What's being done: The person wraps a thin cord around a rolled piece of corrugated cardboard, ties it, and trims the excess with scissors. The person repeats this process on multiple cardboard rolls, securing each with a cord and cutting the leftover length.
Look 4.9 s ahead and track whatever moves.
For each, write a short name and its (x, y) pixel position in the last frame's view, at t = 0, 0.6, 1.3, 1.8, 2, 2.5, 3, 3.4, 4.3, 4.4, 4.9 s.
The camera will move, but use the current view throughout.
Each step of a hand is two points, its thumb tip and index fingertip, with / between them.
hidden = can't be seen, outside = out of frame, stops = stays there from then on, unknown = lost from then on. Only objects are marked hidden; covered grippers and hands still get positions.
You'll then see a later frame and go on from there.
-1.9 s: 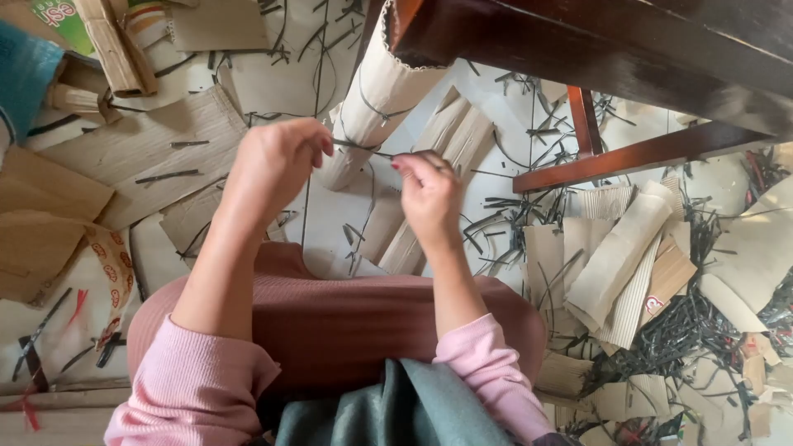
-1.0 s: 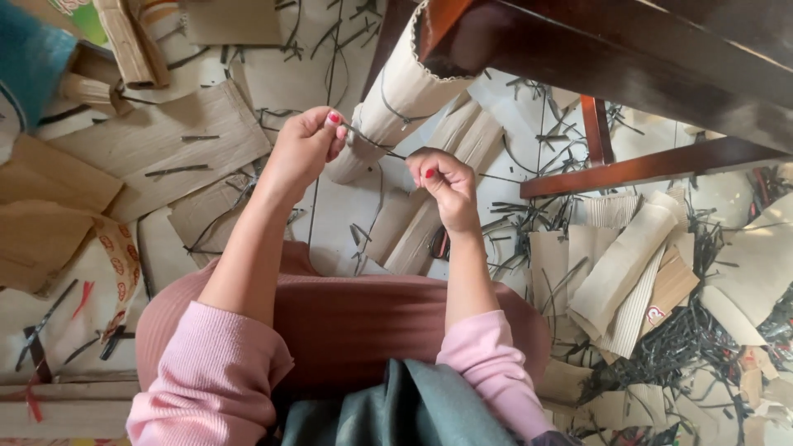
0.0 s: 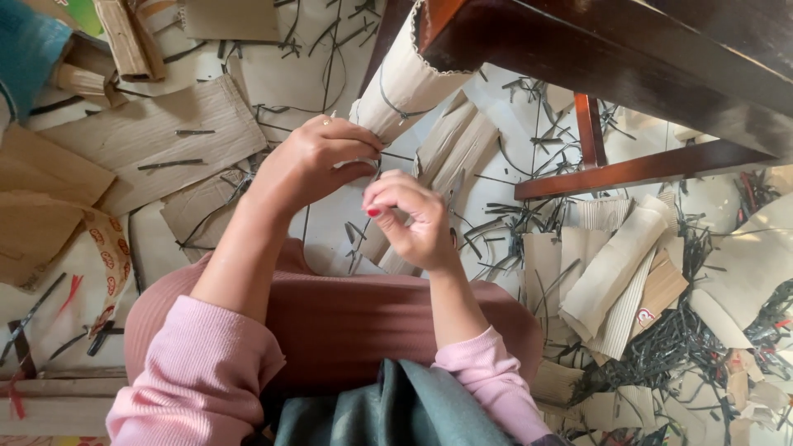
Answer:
thin dark cord: (377, 161) (372, 153) (367, 145) (362, 144) (363, 151) (362, 150) (360, 147) (367, 146) stops
left hand: (376, 167)/(373, 158) (371, 152)/(370, 151) (354, 130)/(371, 126) (324, 115)/(326, 104) (352, 166)/(359, 156) (363, 159)/(364, 155) (345, 147)/(350, 142) (269, 91)/(287, 85) (367, 145)/(351, 130) (361, 143)/(348, 127) (349, 138)/(342, 125)
right hand: (364, 206)/(368, 218) (370, 162)/(379, 151) (373, 156)/(369, 161) (382, 156)/(367, 154) (377, 150)/(368, 155) (373, 156)/(365, 154) (368, 161)/(363, 156) (410, 166)/(406, 161) (373, 171)/(371, 164) (375, 172)/(372, 167) (394, 163)/(388, 163)

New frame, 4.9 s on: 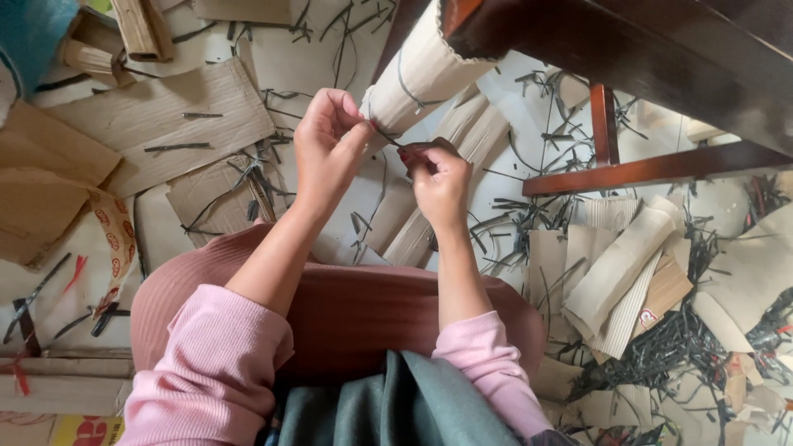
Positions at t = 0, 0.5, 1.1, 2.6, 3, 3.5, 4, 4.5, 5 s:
scissors with black and orange handles: (455, 213) (455, 213) (452, 208) (418, 179) (419, 187) (419, 189) (420, 178) (437, 189) (468, 204)
left hand: (362, 126)/(355, 113) (367, 133)/(349, 122) (363, 132)/(364, 116) (369, 139)/(368, 117) (371, 140)/(368, 117) (374, 140)/(373, 116) (370, 140)/(370, 115) (370, 140)/(370, 116) (354, 197)/(354, 186)
right hand: (406, 153)/(400, 153) (473, 236)/(462, 239) (446, 240)/(450, 227) (399, 208)/(425, 193) (404, 215)/(425, 201) (404, 216)/(427, 204) (403, 204)/(434, 186) (416, 211)/(438, 196) (448, 205)/(460, 232)

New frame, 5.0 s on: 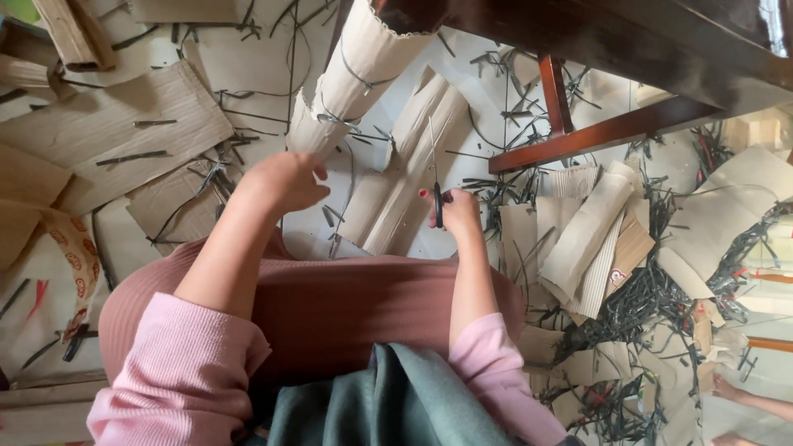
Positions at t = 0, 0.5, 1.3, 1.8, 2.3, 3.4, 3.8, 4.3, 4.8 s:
scissors with black and orange handles: (436, 183) (415, 171) (415, 184) (415, 191) stops
thin dark cord: hidden hidden hidden (354, 160) (399, 170) (382, 130) (387, 122) (320, 143) (311, 138)
left hand: (323, 188)/(322, 178) (306, 185)/(308, 175) (308, 184)/(308, 173) (313, 176)/(313, 162) (384, 179)/(384, 192) (262, 144)/(267, 139) (307, 147)/(319, 114) (311, 115)/(261, 101) (288, 115)/(293, 126)
right hand: (417, 187)/(432, 213) (393, 201)/(397, 192) (332, 95)/(337, 93) (362, 151)/(360, 155) (396, 177)/(405, 154) (470, 161)/(468, 155) (413, 144)/(409, 143) (387, 123)/(387, 130) (366, 142)/(376, 141)

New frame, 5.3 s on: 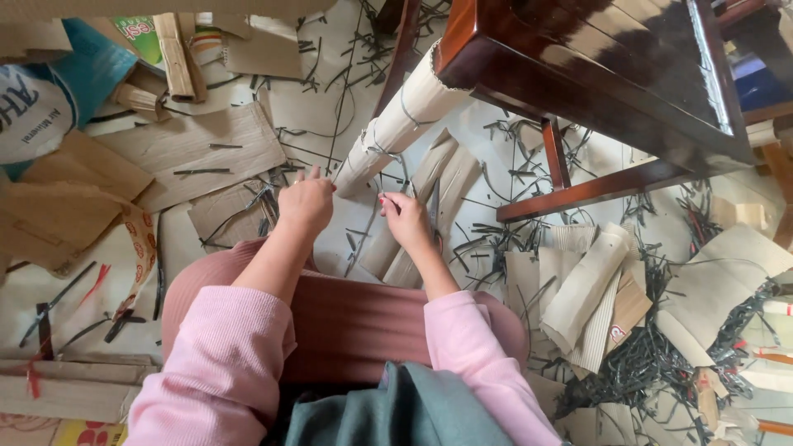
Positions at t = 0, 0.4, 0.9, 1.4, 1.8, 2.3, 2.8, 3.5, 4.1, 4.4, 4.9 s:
thin dark cord: (358, 181) (370, 186) (364, 199) (367, 201) (362, 195) (353, 188) (358, 186) (350, 181) (349, 182) stops
left hand: (330, 191)/(328, 189) (366, 183)/(363, 184) (358, 198)/(355, 200) (365, 203)/(371, 201) (360, 205)/(360, 208) (352, 184)/(354, 183) (358, 186)/(356, 183) (351, 181)/(346, 182) (348, 185)/(346, 186) (352, 197)/(347, 190) (341, 187)/(340, 191)
right hand: (385, 201)/(381, 196) (378, 205)/(377, 207) (376, 214)/(366, 212) (379, 221)/(379, 226) (370, 207)/(364, 190) (358, 201)/(358, 196) (357, 195)/(360, 185) (357, 192)/(353, 186) (359, 193)/(355, 190) (357, 201)/(354, 194) (354, 191)/(354, 179)

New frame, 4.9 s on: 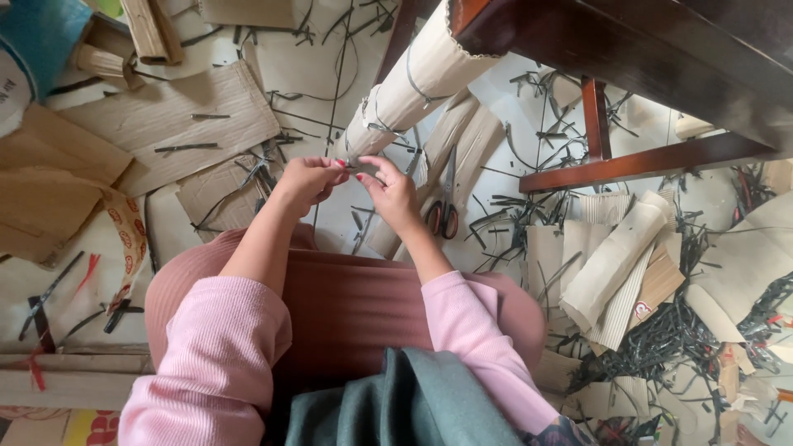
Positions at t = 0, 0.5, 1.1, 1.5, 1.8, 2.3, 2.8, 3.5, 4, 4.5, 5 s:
thin dark cord: (353, 167) (354, 156) (359, 157) (354, 156) (358, 147) (360, 158) (362, 164) (362, 166) (362, 158) (355, 155) (355, 159)
left hand: (342, 165)/(341, 170) (326, 142)/(325, 148) (341, 136)/(335, 137) (331, 125)/(329, 128) (326, 115)/(324, 119) (351, 143)/(340, 144) (355, 157)/(357, 152) (357, 168)/(356, 168) (358, 163)/(357, 160) (351, 166)/(335, 133) (343, 184)/(311, 173)
right hand: (357, 172)/(356, 158) (383, 177)/(380, 184) (388, 203)/(387, 209) (365, 202)/(362, 209) (376, 180)/(380, 190) (356, 187)/(358, 193) (365, 193)/(355, 193) (365, 180)/(376, 160) (364, 162)/(362, 164) (367, 163)/(361, 164) (361, 168)/(358, 167)

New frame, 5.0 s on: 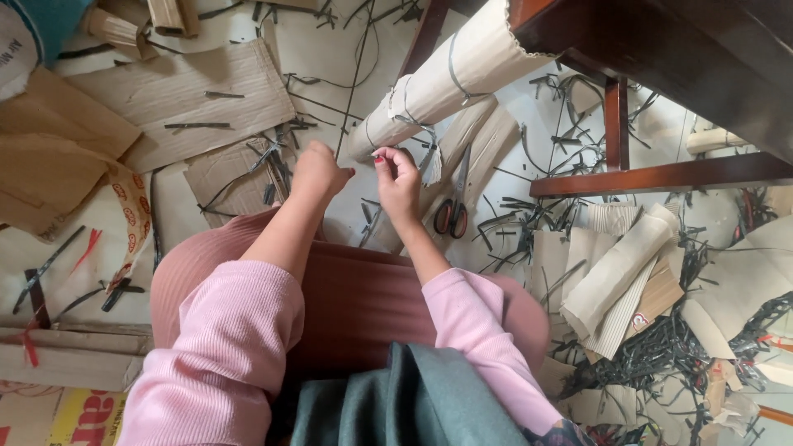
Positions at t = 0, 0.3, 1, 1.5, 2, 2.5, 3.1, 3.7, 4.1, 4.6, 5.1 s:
left hand: (357, 173)/(324, 159) (367, 165)/(360, 165) (374, 147)/(369, 150) (365, 141)/(365, 147) (351, 128)/(360, 134) (350, 134)/(354, 136) (376, 156)/(364, 163) (349, 159)/(347, 172) (339, 151)/(348, 151) (346, 158)/(354, 147) (369, 158)/(370, 160)
right hand: (379, 158)/(375, 156) (380, 156)/(375, 153) (384, 149)/(375, 150) (379, 150)/(382, 144) (399, 152)/(398, 152) (393, 162)/(395, 161) (367, 180)/(367, 175) (385, 182)/(380, 174) (381, 181)/(377, 173) (370, 186)/(368, 179) (371, 191)/(366, 180)

